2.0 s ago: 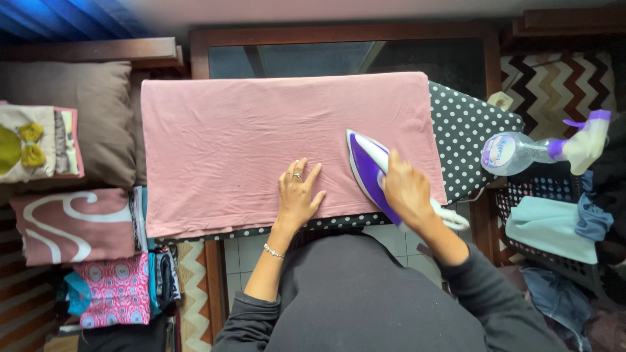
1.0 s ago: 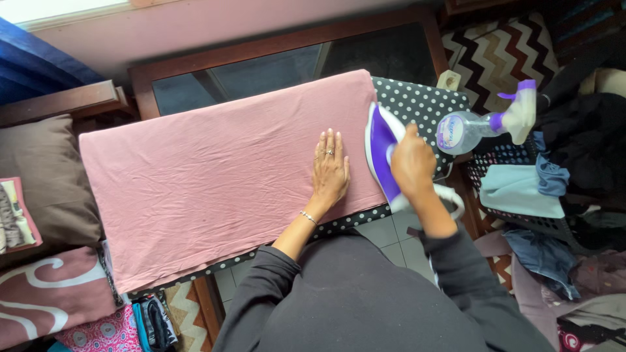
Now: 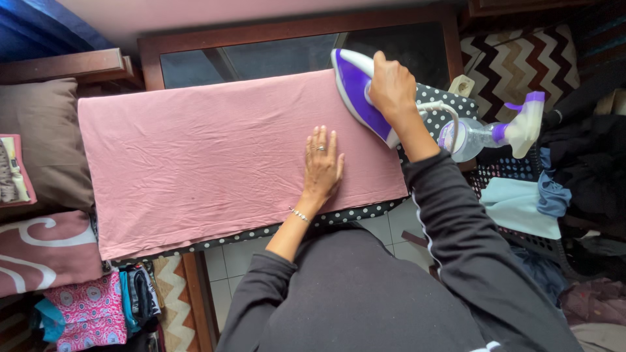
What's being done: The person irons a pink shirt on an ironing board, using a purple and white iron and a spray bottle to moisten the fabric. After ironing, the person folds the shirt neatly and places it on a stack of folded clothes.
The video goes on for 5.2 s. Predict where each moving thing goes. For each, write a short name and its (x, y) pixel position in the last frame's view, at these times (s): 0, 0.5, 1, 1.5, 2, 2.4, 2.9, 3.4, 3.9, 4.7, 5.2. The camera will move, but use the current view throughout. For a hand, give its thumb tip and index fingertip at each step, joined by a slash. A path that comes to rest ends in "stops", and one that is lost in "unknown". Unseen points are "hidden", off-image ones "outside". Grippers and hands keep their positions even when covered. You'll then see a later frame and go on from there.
purple and white iron: (366, 96) (398, 182) (395, 189) (382, 195) (375, 176) (326, 114) (335, 177) (326, 196) (273, 121) (246, 136) (257, 185)
pink shirt: (240, 161) (253, 157) (267, 158) (269, 157) (262, 162) (256, 159) (254, 160) (245, 163) (246, 167) (240, 169) (235, 168)
left hand: (343, 154)/(332, 129) (299, 181)/(290, 164) (300, 189)/(291, 174) (289, 194)/(280, 181) (281, 188)/(269, 173) (281, 187)/(264, 170) (264, 193)/(254, 177) (232, 200)/(215, 185) (238, 202)/(218, 185) (235, 205)/(215, 186) (232, 204)/(213, 186)
right hand: (380, 74)/(379, 69) (402, 182)/(396, 183) (396, 184)/(393, 185) (386, 191)/(384, 193) (385, 165)/(388, 161) (335, 93)/(333, 91) (344, 170)/(337, 166) (328, 191)/(334, 172) (278, 97)/(276, 88) (252, 114)/(249, 106) (265, 171)/(264, 166)

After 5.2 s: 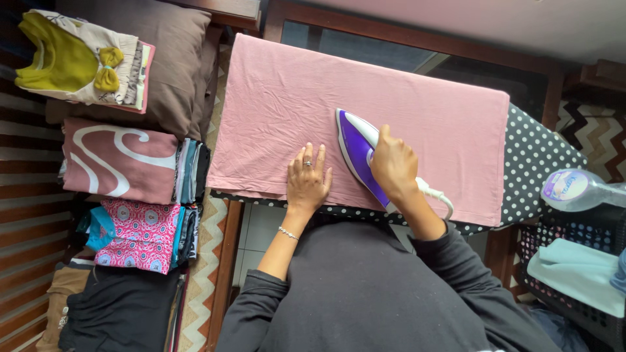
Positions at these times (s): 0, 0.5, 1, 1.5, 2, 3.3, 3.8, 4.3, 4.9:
purple and white iron: (369, 158) (373, 102) (423, 160) (469, 175) (497, 138) (386, 194) (353, 189) (369, 193) (307, 110)
pink shirt: (360, 134) (361, 136) (363, 135) (356, 135) (361, 141) (329, 131) (339, 143) (343, 141) (336, 140)
left hand: (330, 169)/(321, 145) (329, 168)/(320, 146) (389, 145)/(386, 116) (399, 145)/(389, 114) (399, 151)/(389, 123) (266, 191)/(268, 186) (211, 164)/(197, 174) (211, 176)/(186, 173) (189, 166)/(195, 173)
right hand: (383, 147)/(384, 141) (390, 75)/(393, 72) (445, 150)/(450, 146) (492, 167)/(503, 163) (532, 122)/(536, 116) (385, 191)/(386, 181) (353, 179)/(355, 175) (384, 184)/(388, 179) (320, 86)/(319, 84)

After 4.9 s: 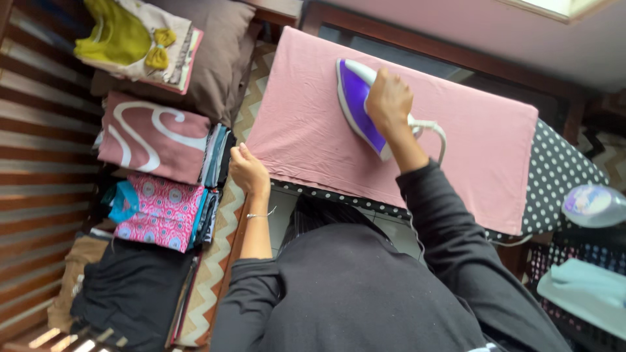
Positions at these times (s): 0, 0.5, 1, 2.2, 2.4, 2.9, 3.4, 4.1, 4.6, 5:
purple and white iron: (365, 106) (355, 162) (319, 65) (291, 120) (289, 140) (369, 85) (343, 182) (345, 182) (338, 175) (354, 112)
pink shirt: (393, 135) (388, 128) (374, 120) (367, 125) (368, 123) (371, 131) (381, 131) (372, 129) (373, 129) (378, 125)
left hand: (241, 144)/(244, 152) (236, 145)/(242, 151) (234, 147)/(240, 152) (233, 149)/(239, 153) (233, 149)/(239, 153) (238, 149)/(245, 154) (240, 148)/(244, 153) (237, 150)/(243, 157) (239, 151)/(242, 156) (267, 143)/(259, 139)
right hand: (382, 84)/(381, 82) (369, 152)/(370, 147) (332, 38)/(330, 35) (297, 101)/(296, 101) (301, 127)/(300, 125) (386, 64)/(383, 58) (355, 175)/(353, 170) (353, 175)/(351, 170) (345, 171)/(347, 162) (370, 89)/(368, 88)

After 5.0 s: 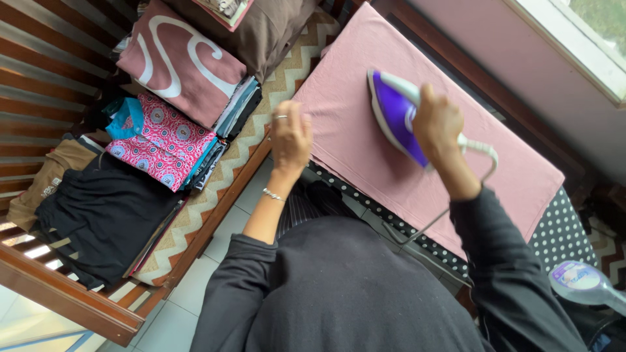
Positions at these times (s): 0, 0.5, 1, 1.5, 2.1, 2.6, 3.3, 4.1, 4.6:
purple and white iron: (401, 117) (427, 190) (434, 169) (460, 221) (454, 186) (390, 102) (333, 141) (326, 144) (317, 134)
pink shirt: (425, 139) (418, 144) (418, 143) (423, 150) (424, 153) (423, 142) (417, 138) (418, 143) (418, 143)
left hand: (307, 114)/(300, 106) (357, 137)/(356, 111) (375, 149)/(378, 120) (378, 152)/(381, 121) (389, 159)/(386, 125) (288, 125)/(278, 121) (279, 130)/(276, 134) (271, 141)/(270, 138) (258, 144)/(258, 143)
right hand: (427, 101)/(425, 100) (444, 192)/(438, 184) (456, 170)/(454, 164) (476, 224)/(465, 212) (475, 185)/(477, 185) (409, 91)/(410, 82) (342, 130)/(341, 125) (333, 134)/(334, 130) (323, 125)/(323, 120)

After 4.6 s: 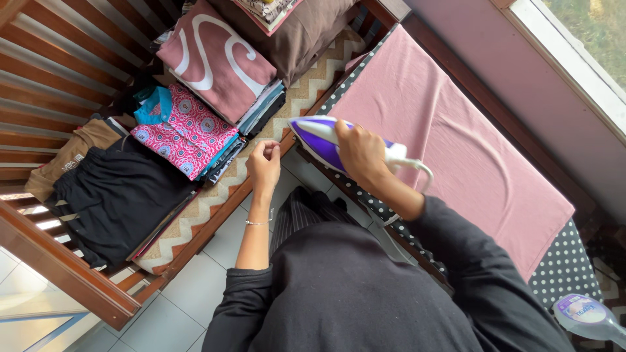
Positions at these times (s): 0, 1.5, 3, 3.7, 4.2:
purple and white iron: (337, 145) (358, 162) (416, 236) outside outside
left hand: (276, 146)/(276, 146) (288, 150)/(288, 147) (359, 151)/(361, 149) (421, 238)/(422, 237) (468, 342)/(469, 340)
right hand: (345, 136)/(346, 132) (369, 159)/(369, 152) (429, 228)/(442, 228) outside outside

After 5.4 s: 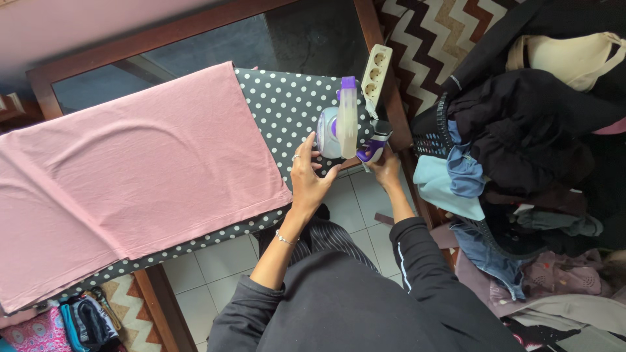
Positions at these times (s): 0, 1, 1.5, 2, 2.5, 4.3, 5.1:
purple and white iron: (373, 145) (379, 134) (376, 147) (368, 144) stops
pink shirt: (132, 178) (132, 178) (132, 178) (132, 178) (132, 178) (186, 162) (9, 102)
left hand: (339, 166)/(313, 133) (344, 163)/(321, 131) (349, 156)/(321, 122) (356, 150)/(319, 118) (172, 218)/(166, 212) (79, 144)/(93, 138) outside
right hand: (363, 159)/(374, 141) (373, 148)/(380, 132) (375, 165)/(381, 150) (383, 162)/(386, 157) (241, 196)/(239, 192) (184, 260)/(174, 239) outside

